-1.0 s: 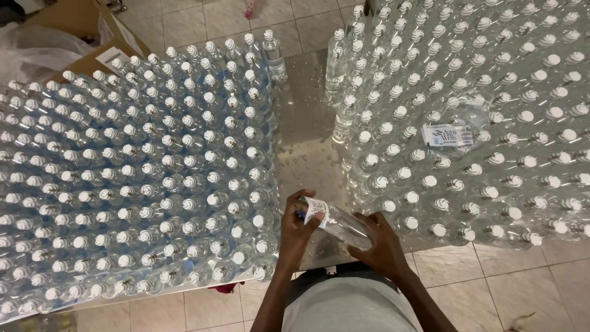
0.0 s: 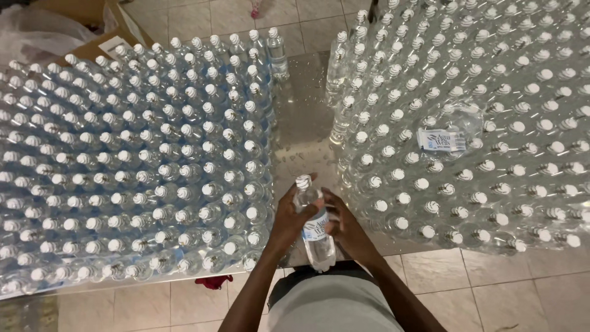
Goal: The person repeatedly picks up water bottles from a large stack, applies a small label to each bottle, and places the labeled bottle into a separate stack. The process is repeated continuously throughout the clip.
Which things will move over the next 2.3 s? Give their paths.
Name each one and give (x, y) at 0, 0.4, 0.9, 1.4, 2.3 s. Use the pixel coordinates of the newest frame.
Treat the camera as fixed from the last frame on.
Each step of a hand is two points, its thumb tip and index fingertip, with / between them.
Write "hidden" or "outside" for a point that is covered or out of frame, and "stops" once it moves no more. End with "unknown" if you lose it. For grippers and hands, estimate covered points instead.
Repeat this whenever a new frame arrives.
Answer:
clear water bottle with white cap and blue-white label: (314, 226) (305, 205) (300, 211) (306, 209) (281, 59)
left hand: (319, 209)/(312, 173) (310, 186)/(304, 167) (302, 188)/(298, 171) (324, 215)/(311, 179) (297, 238)/(289, 224)
right hand: (324, 227)/(322, 189) (311, 224)/(303, 204) (308, 235)/(303, 213) (304, 226)/(309, 190) (270, 59)/(287, 39)

